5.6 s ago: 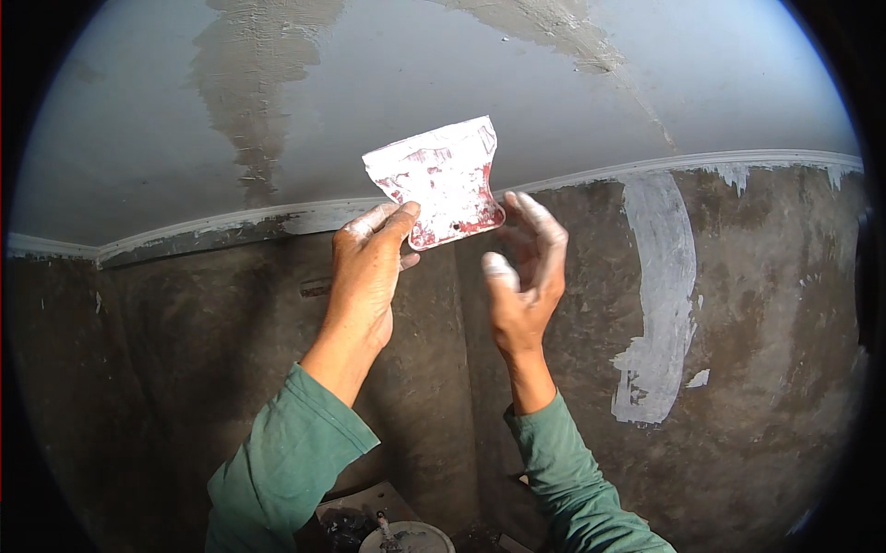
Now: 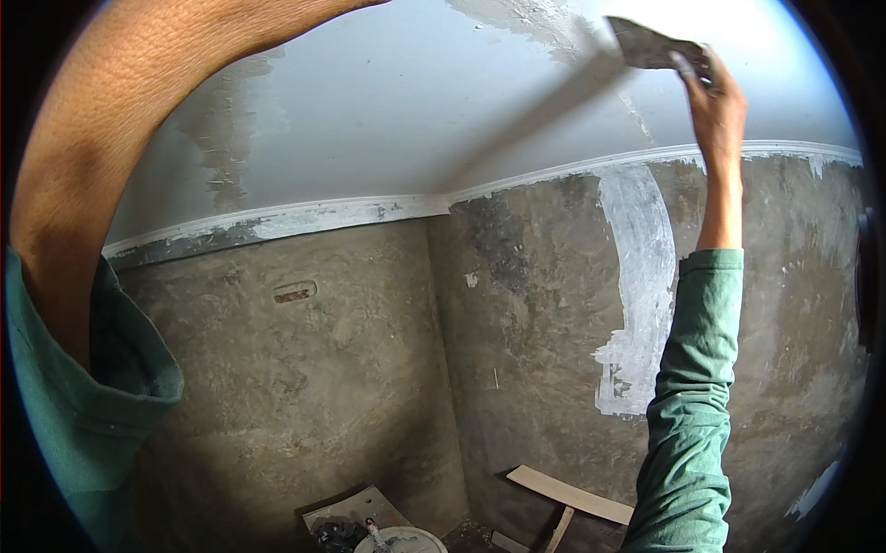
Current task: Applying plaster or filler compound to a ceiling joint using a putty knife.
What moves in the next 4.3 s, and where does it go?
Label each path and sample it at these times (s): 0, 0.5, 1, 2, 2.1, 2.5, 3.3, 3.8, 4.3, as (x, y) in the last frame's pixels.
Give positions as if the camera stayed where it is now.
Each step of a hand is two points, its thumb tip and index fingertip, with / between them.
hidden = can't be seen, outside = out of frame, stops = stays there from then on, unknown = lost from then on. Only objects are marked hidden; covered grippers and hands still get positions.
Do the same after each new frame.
plaster-covered red plastic scraper: (653, 47) (638, 59) (672, 45) (439, 152) (441, 150) (545, 52) (505, 42) (525, 45) (503, 38)
right hand: (672, 60)/(683, 39) (656, 66)/(669, 47) (690, 67)/(700, 46) (419, 226)/(455, 176) (412, 217)/(454, 169) (484, 78)/(556, 63) (455, 58)/(522, 53) (480, 57)/(543, 56) (451, 57)/(520, 49)

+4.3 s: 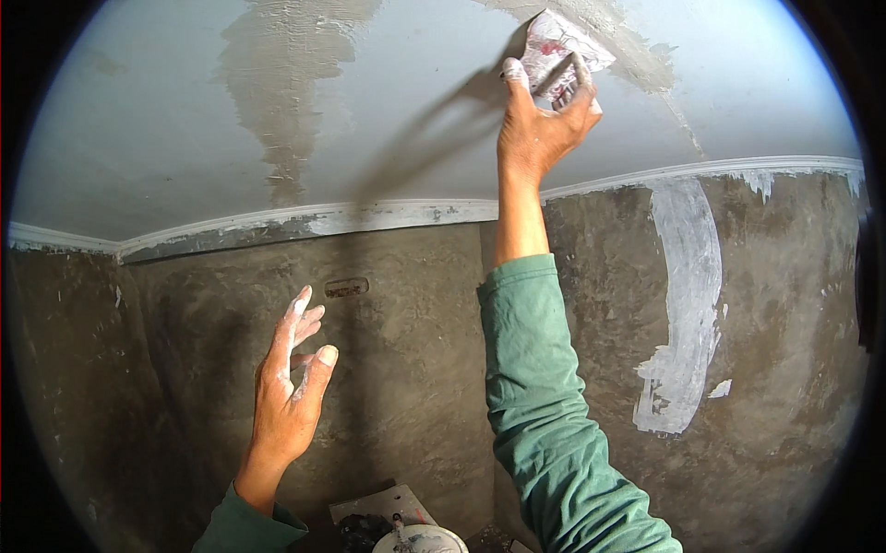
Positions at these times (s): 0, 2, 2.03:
plaster-covered red plastic scraper: (558, 55) outside outside
left hand: (334, 352)/(304, 292) outside outside
right hand: (509, 73)/(574, 66) (417, 524)/(408, 524) (420, 522)/(410, 523)

